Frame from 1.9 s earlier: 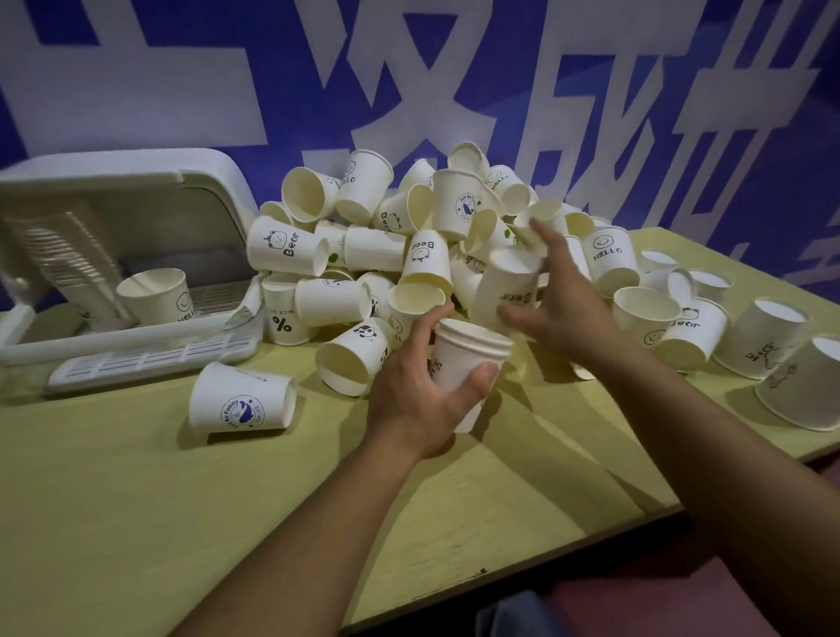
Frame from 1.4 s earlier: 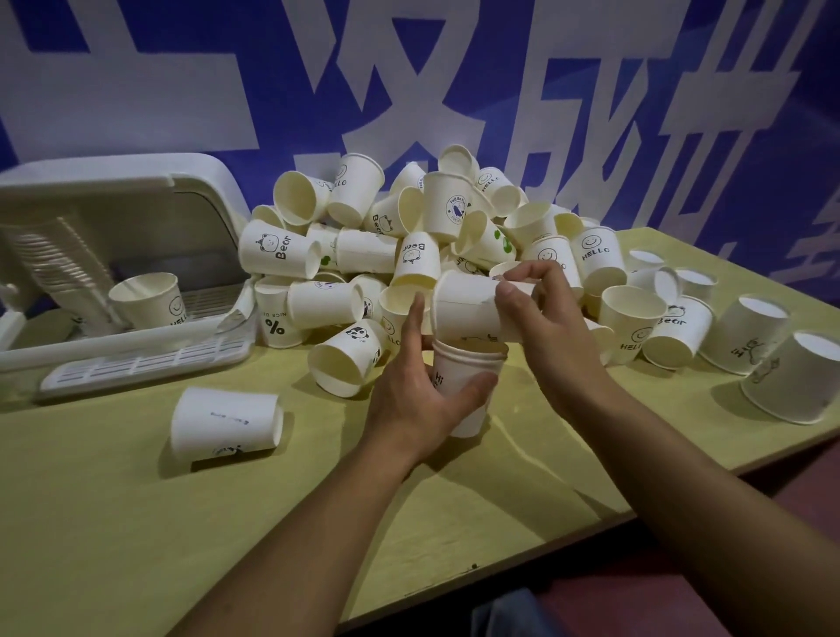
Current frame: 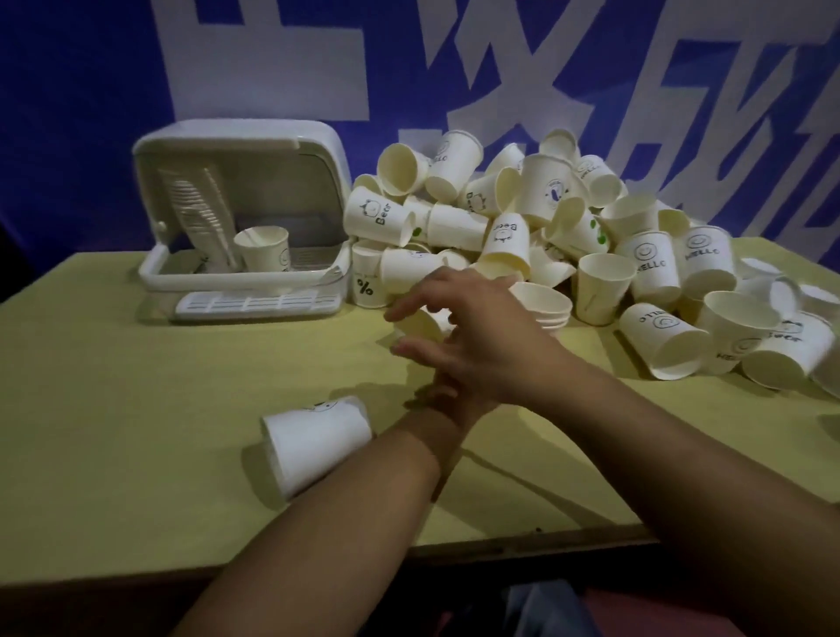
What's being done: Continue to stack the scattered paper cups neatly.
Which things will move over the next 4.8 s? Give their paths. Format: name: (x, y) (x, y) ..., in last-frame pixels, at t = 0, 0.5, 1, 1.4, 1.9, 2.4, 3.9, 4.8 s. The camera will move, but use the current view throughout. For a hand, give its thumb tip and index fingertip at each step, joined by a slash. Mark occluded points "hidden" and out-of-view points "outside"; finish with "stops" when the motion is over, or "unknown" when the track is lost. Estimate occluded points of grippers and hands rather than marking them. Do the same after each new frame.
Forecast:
stack of white paper cups: hidden hidden (523, 342) (535, 342) (682, 337) (765, 402) (687, 369) (677, 350)
paper cup with blue whale logo: (315, 444) (300, 450) (494, 224) (545, 283) hidden hidden hidden hidden
paper cup with black lettering: (829, 372) (829, 372) (829, 372) (829, 372) (829, 372) outside hidden hidden
HELLO smiley paper cup: (734, 330) (734, 330) (734, 330) (734, 330) (734, 330) (734, 330) (739, 322) (696, 316)
right hand: (388, 346)/(382, 315) (305, 477)/(262, 403) (479, 228)/(527, 142) (535, 292)/(566, 242) (800, 318)/outside outside (716, 310)/(780, 280) (696, 310)/(698, 284)

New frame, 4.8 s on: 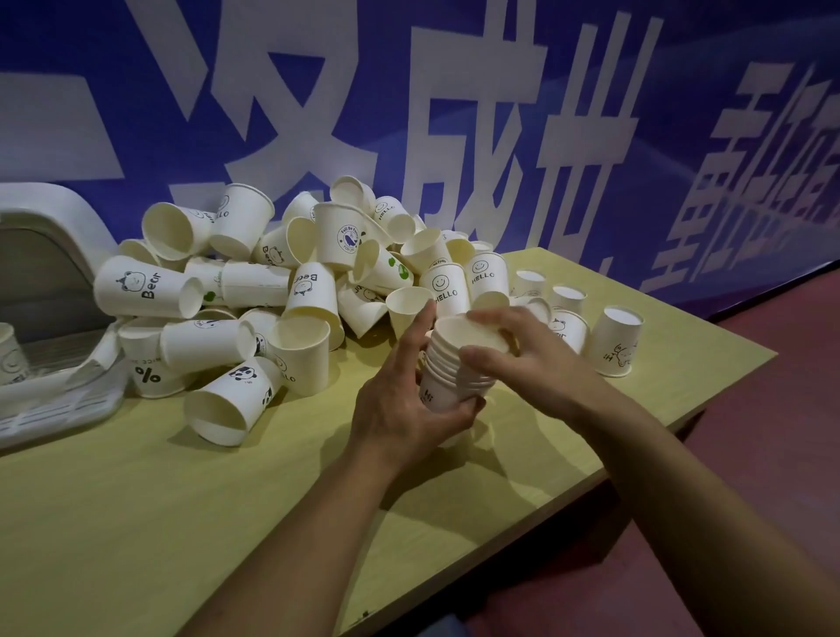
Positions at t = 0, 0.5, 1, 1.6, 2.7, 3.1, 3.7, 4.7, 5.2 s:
stack of white paper cups: (455, 378) (393, 356) (448, 393) (453, 397) (477, 409) (480, 415) (465, 389) (452, 383) (440, 376)
HELLO smiley paper cup: hidden (451, 365) (506, 294) (458, 322) hidden hidden hidden hidden hidden
Bear paper cup: (567, 331) (567, 331) (567, 331) (567, 331) (563, 347) (523, 310) hidden hidden hidden
white paper cup: (530, 310) (530, 310) (530, 310) (530, 310) (530, 310) (546, 334) (568, 367) (455, 325) hidden
HELLO smiley paper cup: (487, 280) (487, 280) (487, 280) (487, 280) (487, 280) (487, 280) (487, 280) (492, 320) (494, 340)
left hand: (486, 403)/(433, 298) (422, 348)/(360, 286) (466, 391)/(437, 312) (478, 390)/(423, 305) (501, 411)/(466, 325) (504, 417)/(469, 319) (492, 405)/(453, 316) (481, 390)/(417, 298) (471, 381)/(410, 297)
right hand: (459, 340)/(467, 310) (439, 340)/(454, 338) (497, 305)/(526, 240) (479, 321)/(476, 286) (549, 352)/(599, 326) (516, 329)/(566, 261) (568, 342)/(576, 335) (500, 325)/(480, 304) (496, 363)/(477, 318)

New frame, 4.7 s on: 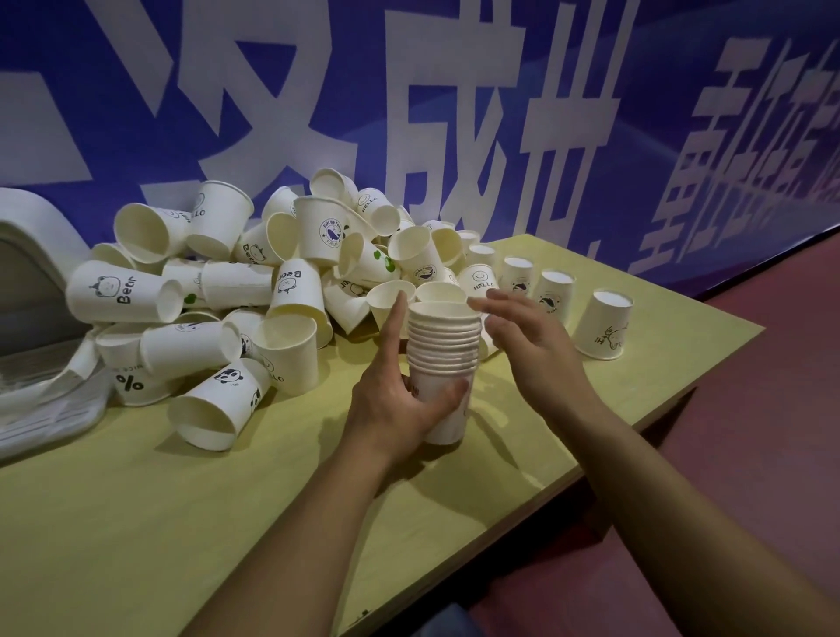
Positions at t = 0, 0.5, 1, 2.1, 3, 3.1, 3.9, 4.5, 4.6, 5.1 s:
stack of white paper cups: (442, 374) (430, 368) (456, 398) (380, 369) (359, 387) (354, 379) (347, 379) (343, 378) (330, 366) (180, 430)
HELLO smiley paper cup: (480, 313) (483, 329) (492, 284) hidden hidden hidden hidden hidden hidden hidden
HELLO smiley paper cup: (441, 292) (441, 292) (441, 292) (441, 292) (339, 306) (324, 316) hidden hidden hidden hidden
paper cup with blue whale logo: (387, 303) (387, 303) (387, 303) (387, 303) hidden hidden (381, 273) (319, 282) (294, 294) hidden
left hand: (473, 379)/(402, 289) (462, 371)/(396, 289) (477, 400)/(435, 306) (408, 379)/(347, 285) (392, 395)/(314, 298) (386, 393)/(313, 298) (378, 385)/(307, 295) (379, 386)/(292, 279) (368, 378)/(268, 274) (229, 439)/(112, 344)
right hand: (489, 313)/(468, 292) (488, 352)/(467, 307) (488, 302)/(503, 243) (429, 323)/(466, 273) (357, 312)/(385, 260) (373, 312)/(372, 295) (393, 278)/(424, 235) (348, 268)/(363, 230) (331, 287)/(345, 255) (305, 305)/(312, 294)

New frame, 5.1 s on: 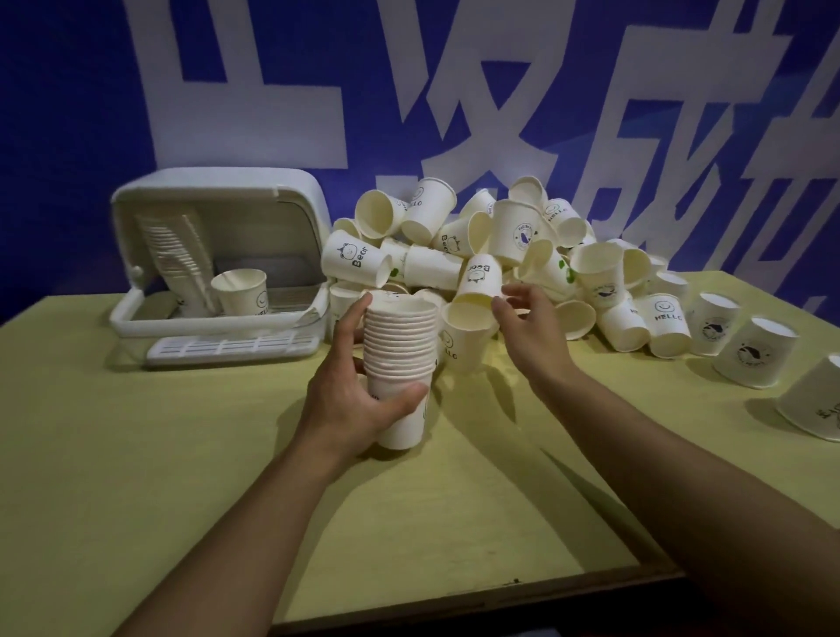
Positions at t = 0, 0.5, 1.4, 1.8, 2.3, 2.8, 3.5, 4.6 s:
stack of white paper cups: (399, 373) (395, 378) (420, 408) (420, 401) (413, 392) (407, 385) (421, 395) (424, 401)
Bear paper cup: (479, 280) (471, 284) (420, 295) (429, 272) (407, 282) (408, 311) hidden hidden
HELLO smiley paper cup: (466, 334) (466, 334) (466, 334) (466, 334) (466, 334) (466, 334) (525, 329) (448, 273)
left hand: (427, 392)/(374, 295) (424, 392)/(363, 293) (441, 416)/(410, 315) (436, 412)/(404, 314) (435, 404)/(381, 299) (434, 400)/(376, 299) (440, 410)/(392, 305) (444, 419)/(402, 307)
right hand: (496, 297)/(501, 288) (467, 274)/(505, 262) (408, 315)/(413, 254) (416, 281)/(436, 193) (424, 302)/(438, 263) (455, 319)/(433, 295) (494, 297)/(509, 261) (453, 302)/(455, 262)

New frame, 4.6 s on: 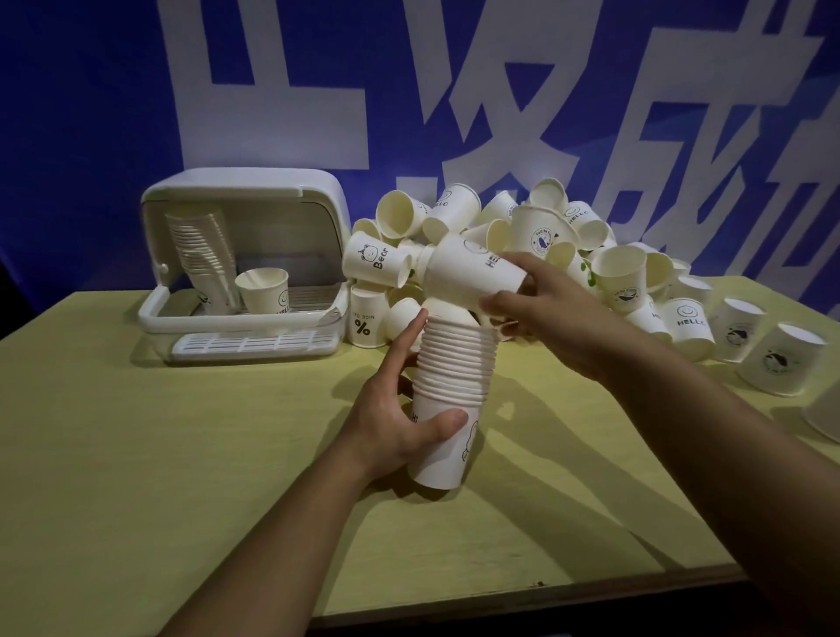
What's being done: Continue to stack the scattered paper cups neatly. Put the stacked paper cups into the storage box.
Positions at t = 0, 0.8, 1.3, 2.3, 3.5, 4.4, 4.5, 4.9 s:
stack of white paper cups: (450, 401) (420, 376) (334, 366) (231, 215) (262, 257) stops
HELLO smiley paper cup: (472, 274) (400, 298) hidden hidden hidden hidden hidden hidden
left hand: (470, 419)/(428, 307) (448, 392)/(369, 287) (360, 371)/(294, 276) (263, 246)/(174, 182) (278, 270)/(240, 224) (213, 228)/(158, 210) (260, 244)/(213, 220) (438, 418)/(441, 387)
right hand: (479, 303)/(480, 263) (447, 284)/(441, 280) (360, 279)/(351, 278) (309, 370)/(296, 356) (303, 375)/(290, 369) (316, 342)/(297, 335) (353, 305)/(336, 296) (481, 304)/(469, 296)

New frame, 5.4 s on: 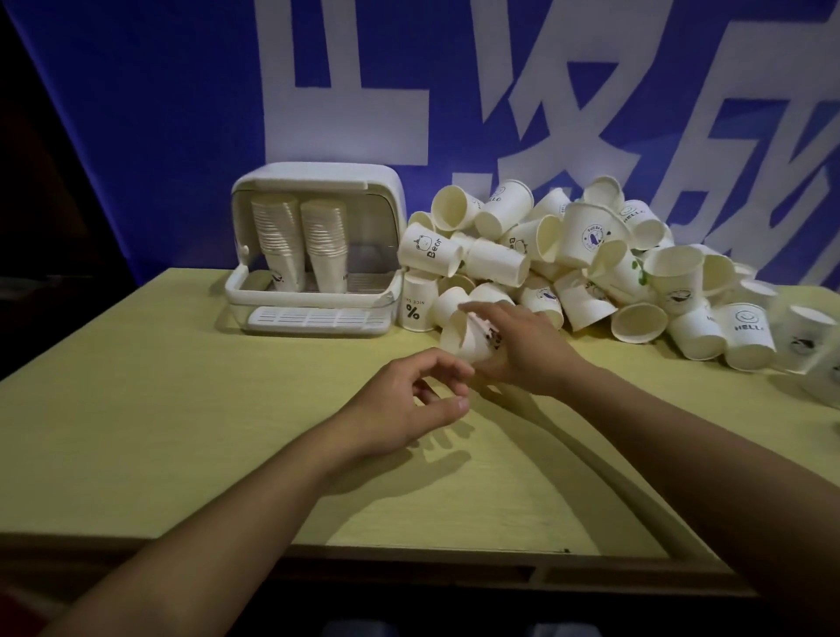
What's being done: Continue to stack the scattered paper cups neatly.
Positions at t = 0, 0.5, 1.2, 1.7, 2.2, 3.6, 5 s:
panda paper cup: (472, 336) (466, 333) (432, 367) (554, 385) (780, 387) (794, 409) (780, 410)
paper cup with blue whale logo: (450, 305) (452, 308) (453, 310) (567, 294) (790, 347) hidden hidden
paper cup with black doodle: hidden hidden hidden outside outside (777, 356) (786, 367)
paper cup with blue whale logo: (826, 374) (826, 374) (826, 374) (826, 374) (826, 374) (826, 374) (735, 325)
left hand: (465, 400)/(472, 374) (490, 351)/(453, 295) (449, 373)/(420, 318) (567, 383)/(504, 282) (803, 377)/(749, 323) (804, 406)/(727, 315) (793, 396)/(723, 317)
right hand: (468, 369)/(461, 306) (478, 368)/(474, 292) (444, 341)/(453, 281) (561, 312)/(588, 241) (813, 359)/(808, 329) (812, 360)/(801, 329) (812, 321)/(814, 333)

